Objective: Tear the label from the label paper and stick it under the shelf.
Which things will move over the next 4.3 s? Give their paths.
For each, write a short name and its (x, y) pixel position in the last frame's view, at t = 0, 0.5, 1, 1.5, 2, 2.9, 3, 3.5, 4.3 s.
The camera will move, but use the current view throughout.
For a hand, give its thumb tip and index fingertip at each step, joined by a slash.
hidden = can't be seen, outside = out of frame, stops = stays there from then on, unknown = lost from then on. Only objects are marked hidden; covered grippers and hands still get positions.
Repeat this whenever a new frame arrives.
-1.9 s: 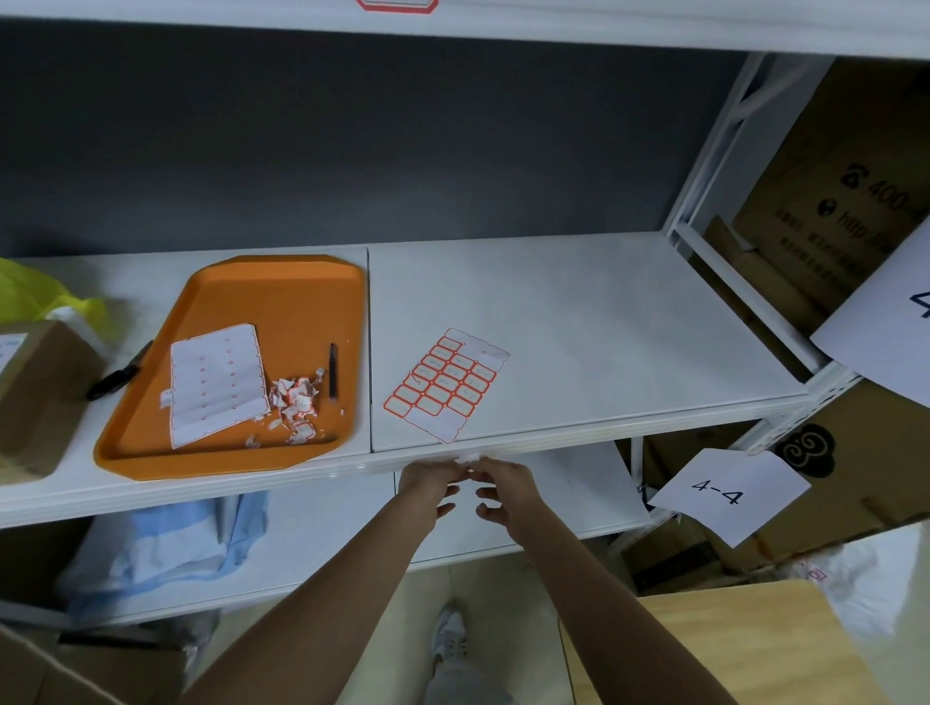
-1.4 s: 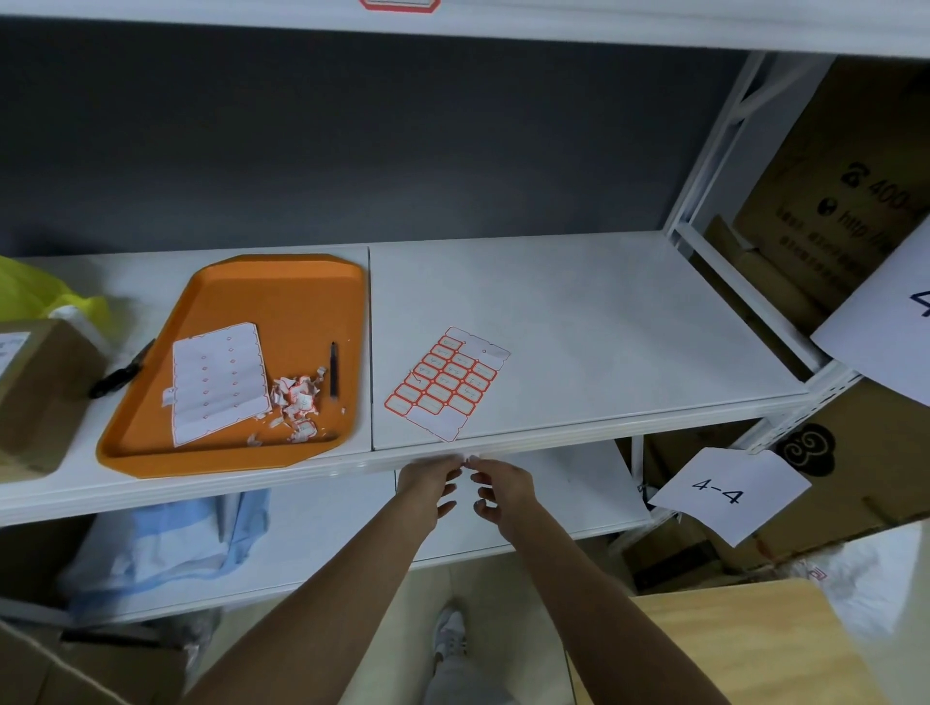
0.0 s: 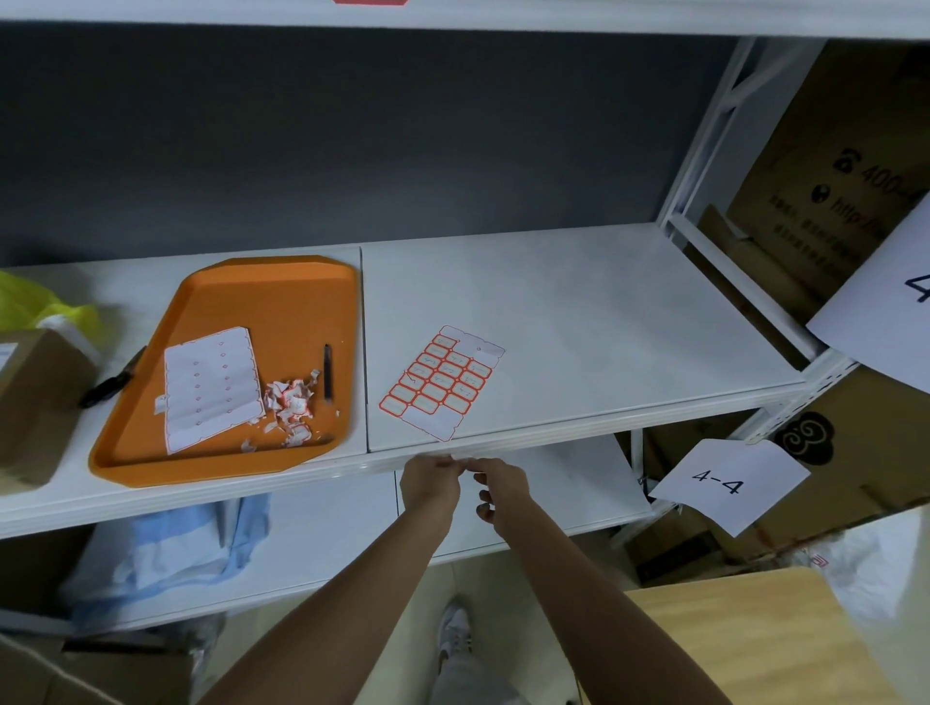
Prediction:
crumpled white label scrap: (461, 458) (463, 459) (454, 460) (441, 467) (433, 464) (428, 471) (428, 471) (439, 467) (374, 459)
left hand: (459, 455)/(452, 459) (457, 456)/(453, 461) (455, 453)/(448, 457) (438, 465)/(434, 469) (432, 466)/(429, 470) (430, 475)/(425, 484) (430, 472)/(423, 483) (439, 470)/(432, 468) (358, 450)/(372, 460)
right hand: (465, 468)/(470, 475) (468, 469)/(467, 474) (452, 472)/(455, 482) (454, 475)/(459, 481) (460, 456)/(458, 465) (456, 460)/(454, 469) (454, 460)/(452, 466) (446, 474)/(444, 479) (373, 460)/(375, 469)

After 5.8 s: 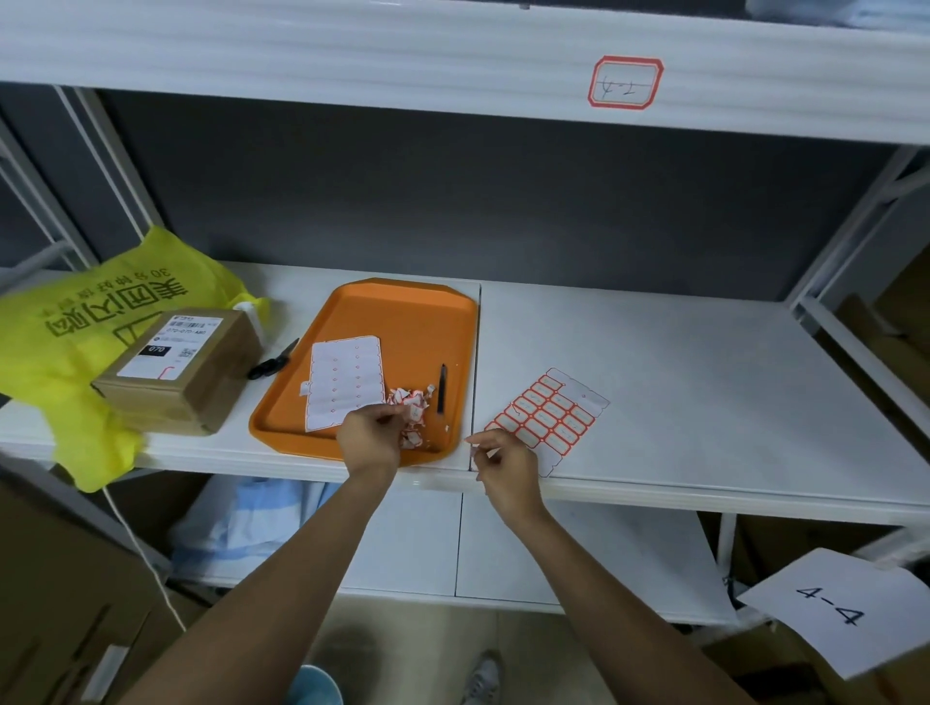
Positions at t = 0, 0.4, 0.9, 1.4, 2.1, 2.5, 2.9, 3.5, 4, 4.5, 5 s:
sheet of red-bordered labels: (546, 420) (546, 420) (540, 431) (534, 451) (550, 467) (533, 487) (538, 495) (542, 496) (541, 493) (544, 478) (541, 474)
left hand: (401, 409)/(401, 408) (412, 393)/(410, 395) (533, 436)/(527, 428) (536, 473)/(533, 447) (539, 460)/(535, 448) (532, 455)/(530, 436) (548, 459)/(544, 443) (563, 465)/(559, 455) (562, 468)/(553, 462) (550, 458)/(546, 462) (548, 457)/(541, 455)
right hand: (477, 450)/(469, 440) (541, 463)/(540, 441) (548, 485)/(536, 466) (590, 484)/(579, 493) (572, 476)/(568, 474) (577, 466)/(569, 467) (579, 469)/(570, 474) (576, 459)/(561, 470) (571, 454)/(560, 461) (565, 445)/(568, 469) (577, 429)/(570, 452)

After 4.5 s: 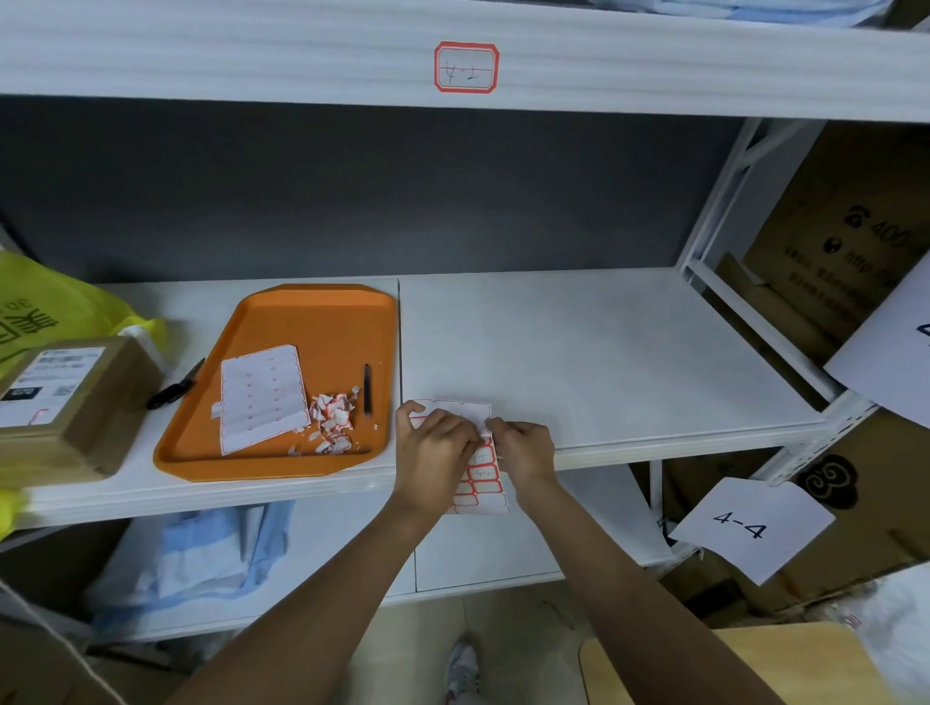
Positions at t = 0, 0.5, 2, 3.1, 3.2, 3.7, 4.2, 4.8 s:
sheet of red-bordered labels: (474, 459) (472, 456) (485, 402) stops
single red-bordered label: (478, 438) (471, 430) (490, 476) stops
left hand: (475, 440)/(472, 444) (472, 438)/(466, 437) (477, 474)/(471, 464) (477, 471)/(472, 470) (476, 467)/(472, 468) (475, 463)/(459, 459) (481, 460)/(469, 452) (469, 468)/(464, 455)
right hand: (488, 424)/(494, 447) (501, 407)/(497, 431) (495, 482)/(503, 478) (495, 471)/(499, 474) (495, 472)/(499, 473) (495, 473)/(510, 476) (491, 472)/(514, 474) (497, 484)/(520, 485)

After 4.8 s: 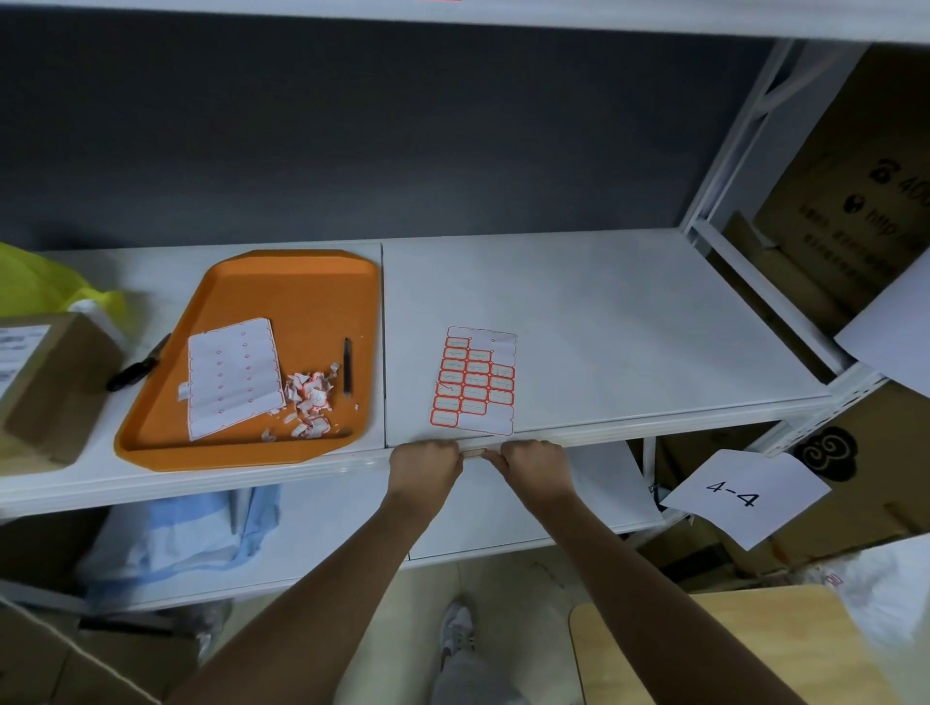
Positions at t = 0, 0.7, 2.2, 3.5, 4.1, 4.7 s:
single red-bordered label: (474, 454) (472, 452) hidden hidden hidden (469, 474)
left hand: (456, 450)/(451, 436) (457, 444)/(453, 427) (304, 425)/(307, 404) (296, 373)/(286, 382) (284, 371)/(267, 389) (271, 330)/(258, 369)
right hand: (486, 465)/(509, 466) (486, 447)/(510, 448) (303, 423)/(292, 429) (386, 405)/(383, 409) (419, 409)/(416, 410) (417, 353)/(409, 356)

